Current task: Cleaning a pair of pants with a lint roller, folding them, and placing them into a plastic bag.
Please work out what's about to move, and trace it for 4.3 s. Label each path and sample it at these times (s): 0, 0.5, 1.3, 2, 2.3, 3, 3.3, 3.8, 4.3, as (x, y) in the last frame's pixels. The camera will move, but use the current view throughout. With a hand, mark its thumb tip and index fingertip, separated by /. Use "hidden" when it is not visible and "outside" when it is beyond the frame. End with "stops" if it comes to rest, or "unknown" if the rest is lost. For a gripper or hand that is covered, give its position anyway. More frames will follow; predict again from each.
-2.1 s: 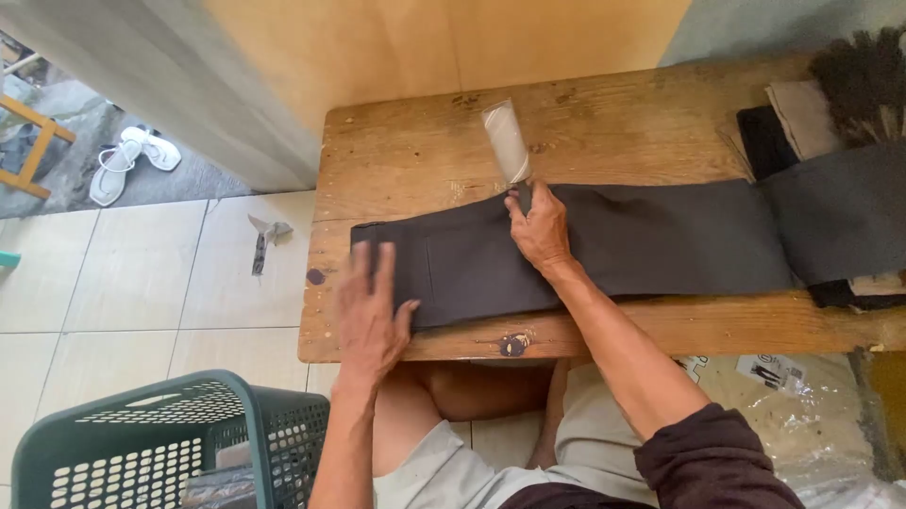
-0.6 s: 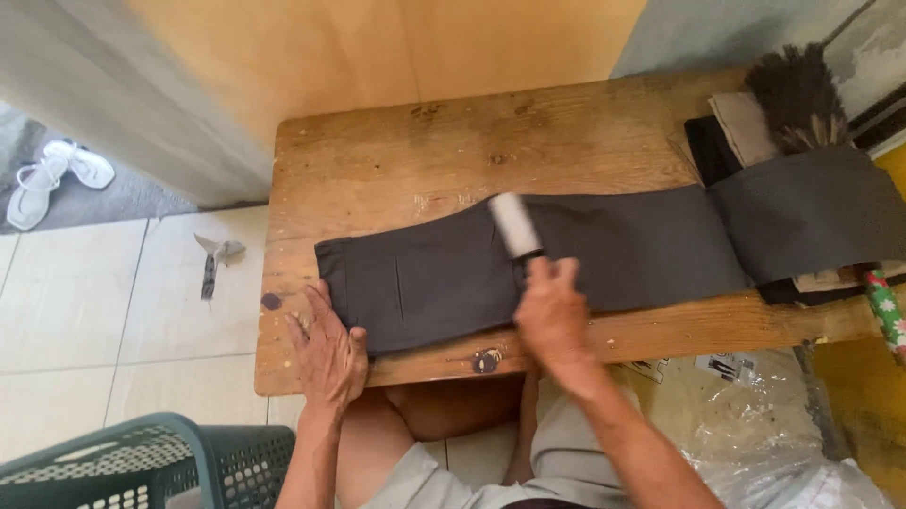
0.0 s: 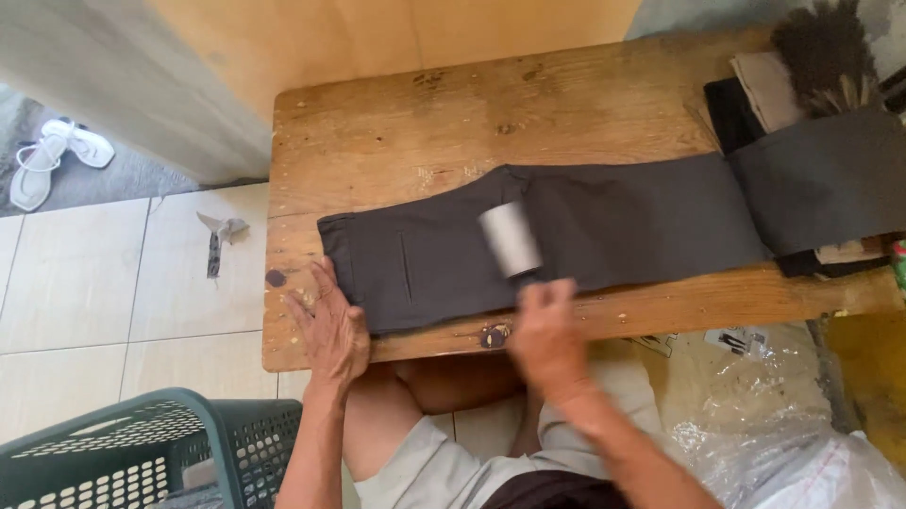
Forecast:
dark gray pants: (606, 229) (608, 226) (596, 230) (607, 225) (607, 236) (557, 230) (560, 233) (556, 243) (539, 245)
white lint roller: (521, 264) (470, 318) (373, 306) (438, 284) (638, 192) (532, 210) (539, 205) (629, 199) (566, 269)
left hand: (359, 311)/(319, 263) (364, 305)/(316, 262) (352, 328)/(290, 326) (347, 332)/(303, 312) (351, 312)/(327, 311) (298, 324)/(227, 317) (450, 247)/(440, 227) (458, 255)/(441, 215) (441, 253)/(432, 213)
right hand: (533, 317)/(531, 305) (489, 365)/(485, 363) (405, 310)/(393, 306) (479, 319)/(451, 289) (640, 226)/(645, 217) (558, 243)/(548, 218) (551, 239)/(551, 214) (617, 266)/(640, 220) (589, 322)/(576, 295)

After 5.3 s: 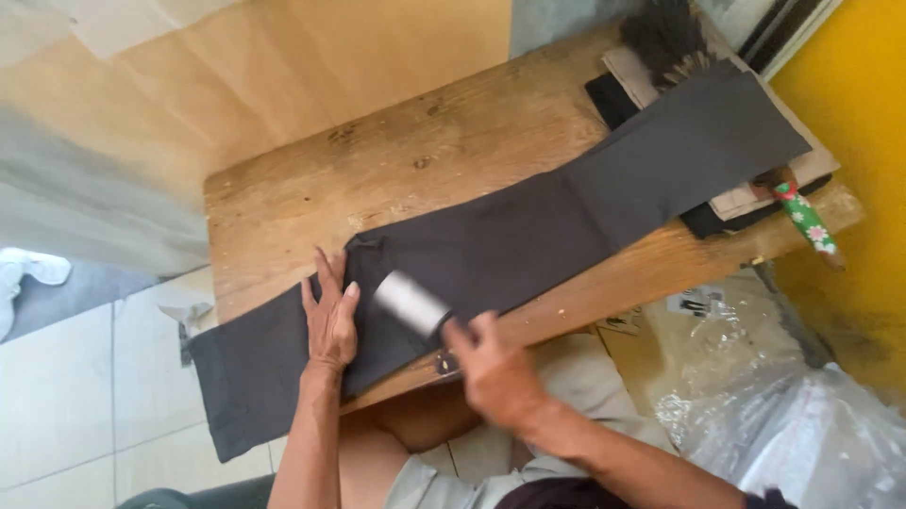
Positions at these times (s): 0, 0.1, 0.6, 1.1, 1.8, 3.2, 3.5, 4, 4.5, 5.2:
white lint roller: (432, 320) (417, 325) (440, 259) (550, 182) (515, 168) (519, 162) (518, 163) (480, 200) (638, 244) (608, 254)
left hand: (354, 287)/(319, 248) (350, 289)/(316, 250) (364, 286)/(339, 251) (386, 274)/(367, 241) (379, 243)/(376, 244) (390, 336)/(364, 276) (442, 308)/(414, 251) (424, 342)/(368, 244) (417, 349)/(399, 263) (498, 267)/(458, 221)
right hand: (460, 349)/(450, 325) (445, 347)/(437, 323) (465, 297)/(453, 269) (549, 218)/(573, 191) (547, 190)/(543, 182) (531, 183)/(548, 171) (532, 184)/(546, 170) (490, 234)/(500, 209) (644, 278)/(651, 276) (619, 293)/(616, 282)

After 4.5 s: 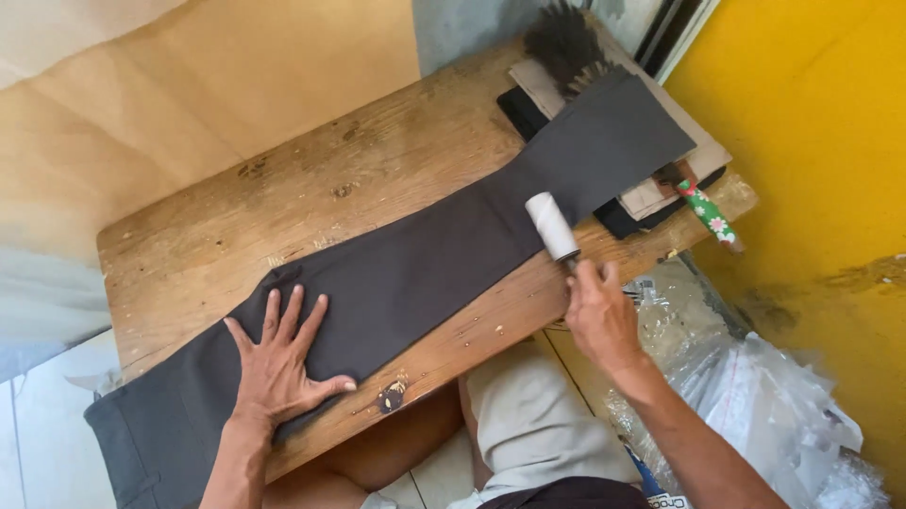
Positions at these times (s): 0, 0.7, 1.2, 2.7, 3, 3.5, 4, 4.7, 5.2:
dark gray pants: (418, 276) (386, 291) (393, 314) (350, 336) (347, 337) stops
white lint roller: (562, 247) (537, 260) (532, 258) (476, 145) (464, 137) (467, 140) (395, 295) (402, 334) (415, 351)
left hand: (355, 386)/(324, 298) (429, 289)/(383, 246) (440, 231)/(408, 232) (369, 304)/(353, 268) (364, 304)/(358, 273) (364, 303)/(357, 277) (361, 308)/(346, 279) (338, 309)/(307, 264) (348, 305)/(349, 274)
right hand: (571, 281)/(578, 277) (551, 298)/(547, 287) (543, 295)/(544, 276) (504, 176)/(509, 170) (490, 167)/(493, 156) (486, 168)/(490, 156) (419, 320)/(414, 312) (445, 356)/(421, 341) (447, 377)/(437, 361)

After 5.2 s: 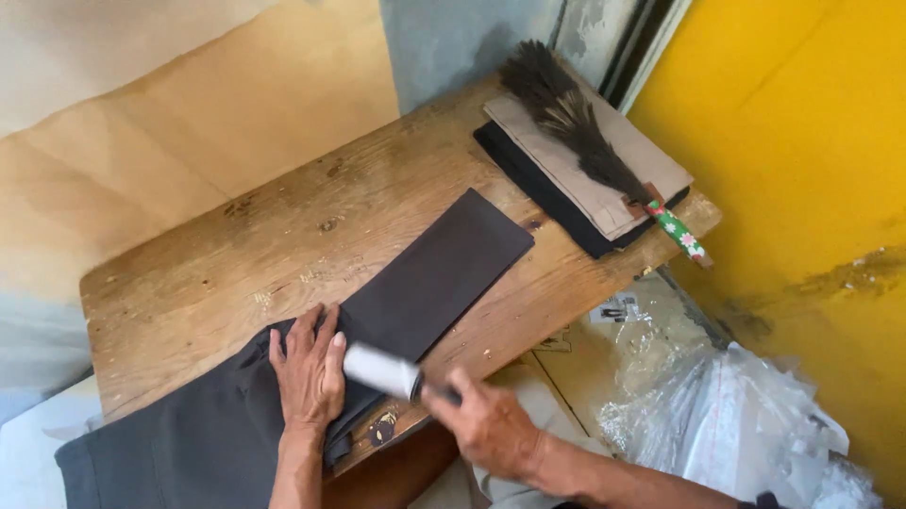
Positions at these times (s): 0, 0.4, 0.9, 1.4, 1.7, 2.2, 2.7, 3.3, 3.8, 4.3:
dark gray pants: (333, 375) (329, 376) (324, 374) (327, 371) (330, 367) (331, 369) (321, 381) (357, 386) (475, 382) (457, 378)
white lint roller: (405, 380) (530, 254) (457, 242) (488, 216) (425, 324) (447, 333) (515, 206) (590, 177) hidden hidden
left hand: (336, 338)/(337, 307) (331, 340)/(328, 306) (324, 343)/(281, 301) (340, 335)/(302, 297) (342, 335)/(303, 296) (342, 333)/(309, 297) (354, 334)/(318, 298) (450, 397)/(383, 339) (343, 457)/(322, 435) outside
right hand: (438, 404)/(427, 388) (546, 285)/(545, 275) (465, 271)/(466, 263) (499, 242)/(502, 232) (474, 354)/(450, 342) (472, 358)/(483, 359) (513, 238)/(535, 225) (559, 232)/(588, 210) unknown

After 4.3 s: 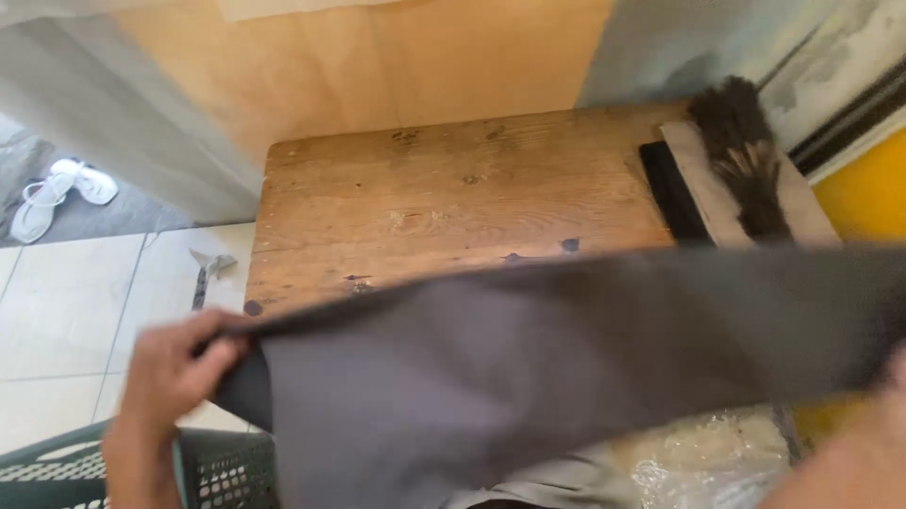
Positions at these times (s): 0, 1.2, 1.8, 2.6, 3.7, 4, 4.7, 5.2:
dark gray pants: (566, 346) (359, 327) (365, 315) (359, 315) (359, 323) (359, 319) (364, 325) (497, 292)
white lint roller: hidden (498, 287) (555, 264) (609, 282) (515, 285) (519, 268) (627, 195) (800, 138)
left hand: (234, 346)/(252, 328) (485, 315)/(465, 261) (490, 316)/(469, 263) (509, 350)/(457, 260) (480, 333)/(427, 248) (494, 323)/(444, 251) (517, 319)/(472, 261) (652, 281)/(605, 225)
right hand: outside/(902, 196) (518, 319)/(515, 312) (568, 290)/(570, 298) (615, 320)/(621, 324) (530, 320)/(529, 318) (538, 299)/(537, 295) (627, 247)/(640, 224) (810, 183)/(826, 178)

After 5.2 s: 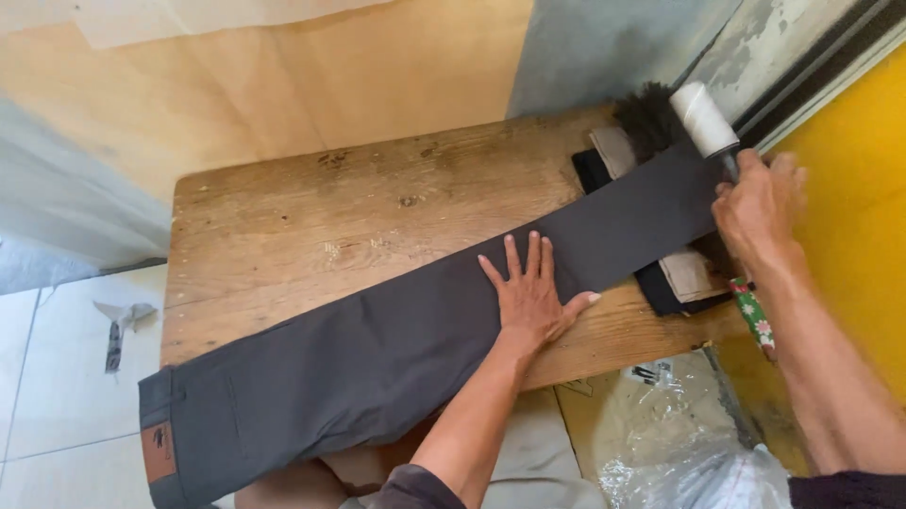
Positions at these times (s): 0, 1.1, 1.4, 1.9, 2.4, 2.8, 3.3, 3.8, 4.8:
dark gray pants: (446, 318) (442, 321) (447, 319) (437, 323) (426, 328) (450, 323) (457, 296) (464, 280) (458, 285)
white lint roller: (716, 141) (553, 252) (405, 357) (433, 382) (503, 370) (499, 351) (478, 302) (401, 285) (421, 299)
left hand: (598, 293)/(547, 238) (371, 345)/(350, 305) (367, 347)/(349, 305) (369, 345)/(351, 305) (371, 342)/(352, 304) (371, 341)/(353, 303) (370, 308)/(355, 276) (358, 300)/(344, 267) (339, 291)/(344, 266)
right hand: (729, 184)/(742, 178) (559, 284)/(560, 280) (435, 397)/(420, 375) (471, 431)/(449, 401) (537, 415)/(514, 385) (531, 393)/(521, 379) (499, 341)/(494, 336) (427, 315)/(420, 309) (434, 337)/(436, 332)

